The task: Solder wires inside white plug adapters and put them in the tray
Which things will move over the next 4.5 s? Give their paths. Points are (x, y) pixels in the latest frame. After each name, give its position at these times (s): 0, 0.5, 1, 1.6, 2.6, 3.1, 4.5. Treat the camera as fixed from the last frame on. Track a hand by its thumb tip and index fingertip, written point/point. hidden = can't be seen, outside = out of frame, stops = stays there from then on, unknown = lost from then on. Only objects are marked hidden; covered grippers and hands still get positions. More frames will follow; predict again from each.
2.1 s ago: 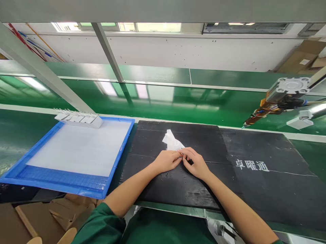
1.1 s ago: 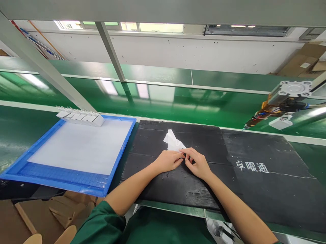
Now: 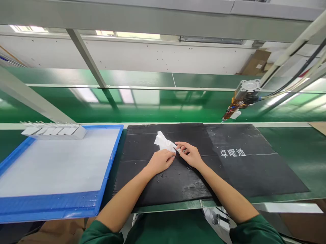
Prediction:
white plug adapter: (236, 115) (236, 115) (229, 127) (223, 139) (177, 147) (168, 147) (165, 143)
gold and silver pneumatic dispenser gun: (240, 99) (240, 99) (240, 99) (240, 99) (240, 99) (240, 99) (203, 115)
left hand: (172, 157)/(175, 156) (173, 156)/(175, 157) (172, 153)/(175, 154) (171, 151)/(173, 149) (169, 151)/(174, 139) (174, 151)/(172, 139) (172, 147)/(167, 140)
right hand: (181, 152)/(175, 145) (233, 124)/(237, 116) unknown

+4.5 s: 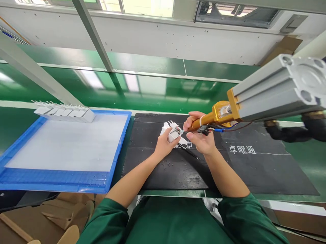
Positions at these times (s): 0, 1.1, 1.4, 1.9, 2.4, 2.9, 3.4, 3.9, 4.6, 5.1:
white plug adapter: (174, 133) (174, 135) (173, 135) (171, 130) (170, 131) (171, 132) (172, 135) (164, 131) (167, 134) (164, 132)
gold and silver pneumatic dispenser gun: (244, 102) (246, 109) (248, 109) (247, 109) (249, 103) (260, 97) (263, 97) (262, 98) (257, 98) (254, 100)
left hand: (179, 138)/(175, 130) (182, 140)/(177, 132) (182, 140)/(176, 134) (177, 136)/(173, 130) (176, 136)/(173, 129) (178, 138)/(175, 133) (177, 142)/(172, 138) (169, 134)/(167, 130) (170, 136)/(170, 131) (169, 135)/(167, 131)
right hand: (187, 134)/(190, 114) (179, 143)/(181, 118) (182, 140)/(184, 118) (189, 143)/(185, 120) (208, 130)/(216, 119) (229, 125)/(241, 111) (222, 128)/(241, 114) (221, 128)/(240, 115) (221, 128)/(238, 115) (221, 128)/(235, 115)

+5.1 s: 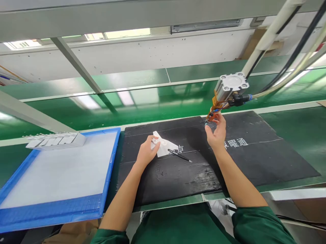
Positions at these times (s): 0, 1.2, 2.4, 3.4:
white plug adapter: (154, 142) (155, 142) (144, 141) (86, 135)
left hand: (159, 143)/(157, 140) (159, 146)/(155, 138) (139, 134)/(141, 134) (94, 134)/(85, 129)

